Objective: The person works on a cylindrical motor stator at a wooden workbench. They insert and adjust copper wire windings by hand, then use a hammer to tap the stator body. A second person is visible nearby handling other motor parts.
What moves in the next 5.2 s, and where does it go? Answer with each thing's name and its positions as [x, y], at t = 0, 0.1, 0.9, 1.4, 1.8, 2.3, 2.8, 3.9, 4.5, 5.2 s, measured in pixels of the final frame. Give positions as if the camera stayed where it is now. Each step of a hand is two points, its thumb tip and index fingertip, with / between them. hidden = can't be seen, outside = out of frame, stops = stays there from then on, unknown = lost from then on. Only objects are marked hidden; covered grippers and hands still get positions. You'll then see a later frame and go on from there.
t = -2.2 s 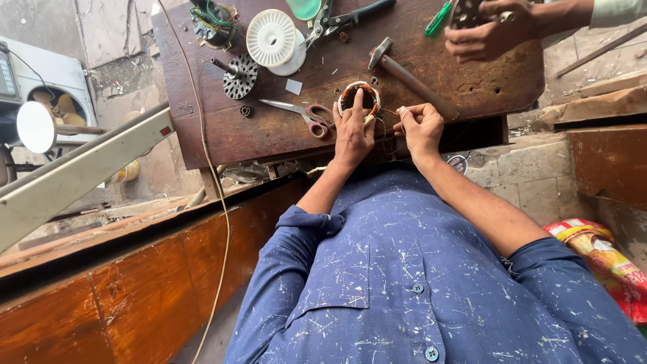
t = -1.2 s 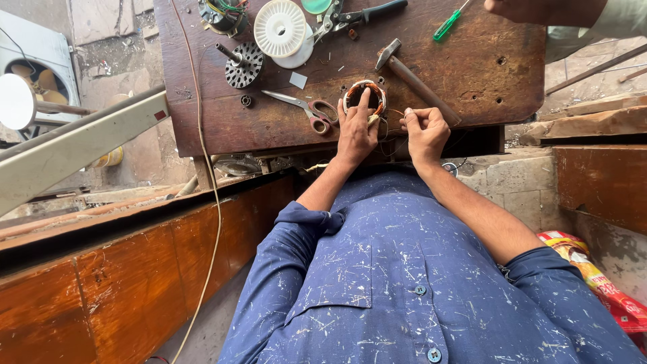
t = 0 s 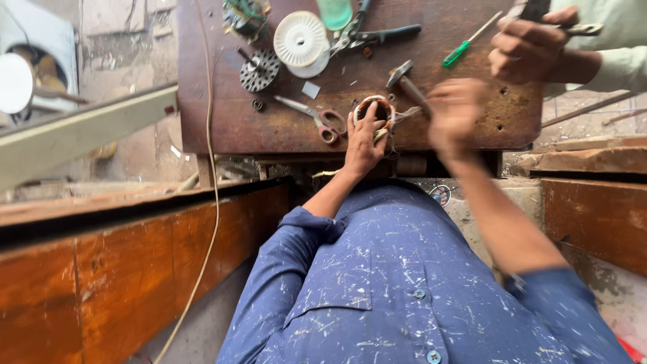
white lacing thread with wire needle: [407, 113] [436, 111] [385, 125] [385, 129] [385, 131] [427, 128] [491, 151] [388, 140] [389, 136] [415, 148]
left hand: [385, 135]/[372, 103] [386, 134]/[374, 102] [374, 134]/[377, 127] [374, 133]/[379, 127] [375, 133]/[378, 124] [380, 130]/[374, 128] [380, 127]/[384, 116] [378, 129]/[364, 99] [380, 129]/[361, 96] [381, 127]/[373, 97]
right hand: [437, 99]/[439, 100] [531, 123]/[533, 99] [401, 124]/[391, 138] [387, 130]/[390, 135] [388, 130]/[401, 143] [479, 132]/[480, 130] outside [411, 135]/[413, 137] [386, 121]/[390, 133] [495, 130]/[506, 127]

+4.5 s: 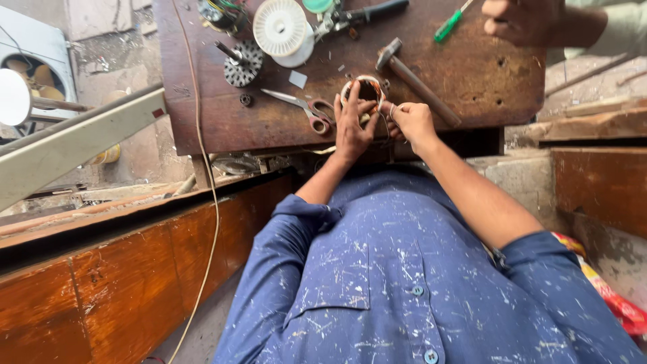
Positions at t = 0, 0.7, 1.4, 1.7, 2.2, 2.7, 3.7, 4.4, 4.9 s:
white lacing thread with wire needle: [387, 121] [415, 132] [387, 112] [384, 114] [382, 119] [455, 116] [387, 129] [388, 126] [415, 97]
left hand: [377, 115]/[354, 83] [378, 114]/[366, 83] [376, 117]/[371, 111] [376, 115]/[373, 113] [374, 120]/[369, 117] [377, 119]/[366, 119] [378, 121]/[374, 95] [379, 118]/[368, 90] [381, 119]/[367, 89]
right hand: [383, 106]/[388, 119] [499, 107]/[511, 103] [393, 98]/[395, 105] [386, 116]/[387, 125] [385, 118]/[399, 131] [563, 124]/[561, 118] [419, 113]/[420, 115] [389, 108]/[393, 117] [486, 86]/[491, 81]

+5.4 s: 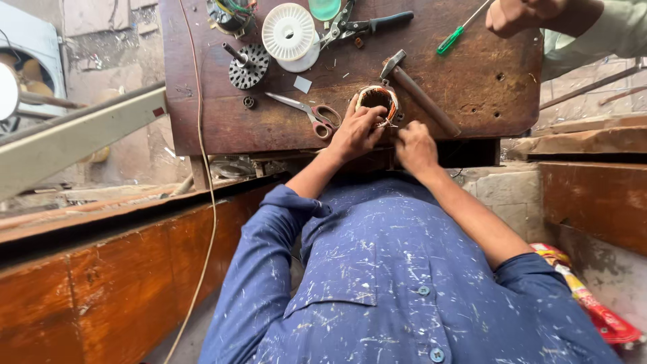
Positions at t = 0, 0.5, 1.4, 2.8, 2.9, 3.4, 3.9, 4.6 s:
white lacing thread with wire needle: [393, 125] [395, 124] [395, 122] [483, 120] [490, 118] [397, 148] [397, 137] [427, 103]
left hand: [381, 129]/[385, 112] [384, 130]/[383, 111] [383, 130]/[384, 102] [387, 123]/[389, 116] [388, 123]/[390, 115] [389, 125]/[387, 102] [386, 126]/[380, 95] [389, 124]/[380, 96]
right hand: [393, 140]/[400, 133] [406, 114]/[405, 122] [395, 125]/[402, 124] [588, 121]/[594, 114] [592, 106]/[596, 107] [409, 113]/[411, 115] [409, 125]/[410, 128] [493, 89]/[501, 85]

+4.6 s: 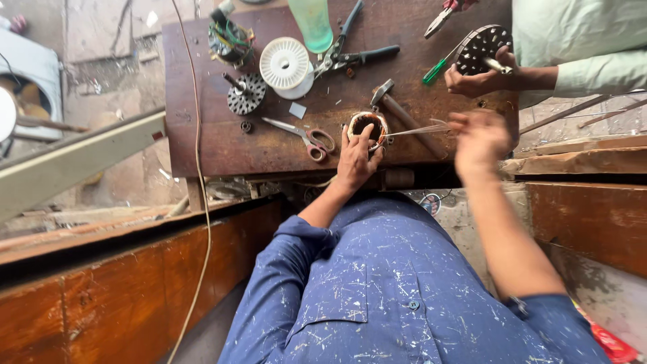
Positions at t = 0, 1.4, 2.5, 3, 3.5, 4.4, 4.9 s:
white lacing thread with wire needle: [414, 130] [382, 148] [436, 144] [387, 164] [388, 187] [378, 136] [372, 127]
left hand: [380, 149]/[371, 124] [372, 152]/[375, 148] [376, 150]/[373, 146] [378, 150]/[373, 124] [374, 152]/[360, 120] stops
right hand: [475, 118]/[481, 114] [386, 149]/[394, 155] [503, 124]/[503, 124] [391, 134]/[394, 134] [407, 153]/[409, 157] [402, 123]/[398, 122] [369, 117]/[371, 114]

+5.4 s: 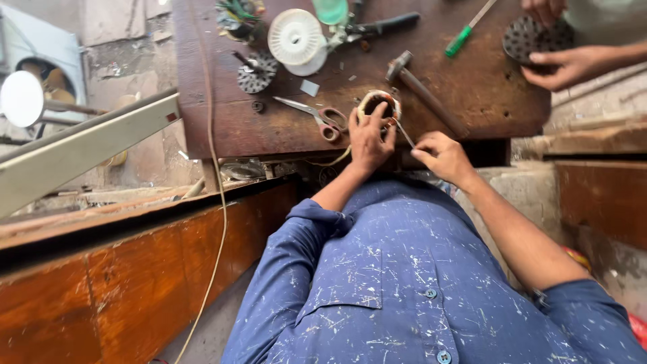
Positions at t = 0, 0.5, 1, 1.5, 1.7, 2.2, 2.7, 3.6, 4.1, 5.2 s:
white lacing thread with wire needle: [404, 134] [398, 128] [399, 128] [399, 131] [398, 131] [420, 120] [406, 126] [405, 142] [398, 145] [403, 151]
left hand: [393, 126]/[383, 102] [392, 128]/[390, 119] [395, 126]/[392, 122] [398, 131]/[391, 119] [398, 131]/[391, 118] [395, 125]/[390, 130] [392, 126]/[390, 95] [387, 134]/[375, 104] [386, 133]/[373, 105] [390, 132]/[388, 112]
right hand: [415, 151]/[417, 146] [406, 131]/[413, 138] [401, 129]/[411, 135] [403, 126]/[422, 135] [403, 128]/[421, 136] [443, 117]/[447, 110] [419, 81]/[421, 79] [421, 138]/[425, 140] [405, 128]/[406, 128] [409, 122]/[408, 120]

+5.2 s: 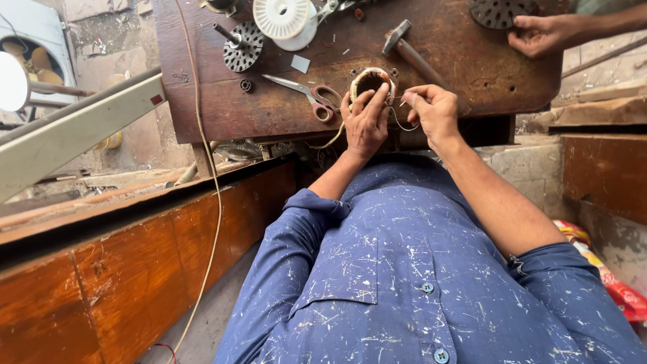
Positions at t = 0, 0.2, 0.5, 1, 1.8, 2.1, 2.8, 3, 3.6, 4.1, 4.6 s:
white lacing thread with wire needle: [401, 126] [405, 125] [400, 123] [394, 124] [409, 106] [391, 105] [395, 110] [397, 108] [430, 83] [395, 105] [399, 118]
left hand: [388, 107]/[385, 85] [386, 109]/[374, 82] [382, 111]/[364, 82] [381, 111]/[365, 81] [385, 105]/[376, 78] [384, 112]/[384, 101] [391, 112]/[387, 104] [395, 114]/[387, 102] [388, 111]/[394, 100] [389, 110]/[387, 81] [384, 110]/[374, 81]
right hand: [408, 95]/[407, 94] [429, 99]/[429, 100] [422, 108]/[422, 111] [399, 103]/[398, 102] [422, 98]/[423, 94] [397, 103]/[401, 112] [400, 109]/[420, 110] [399, 107]/[418, 106] [467, 61]/[472, 61] [402, 81]/[405, 84] [420, 108]/[424, 114]

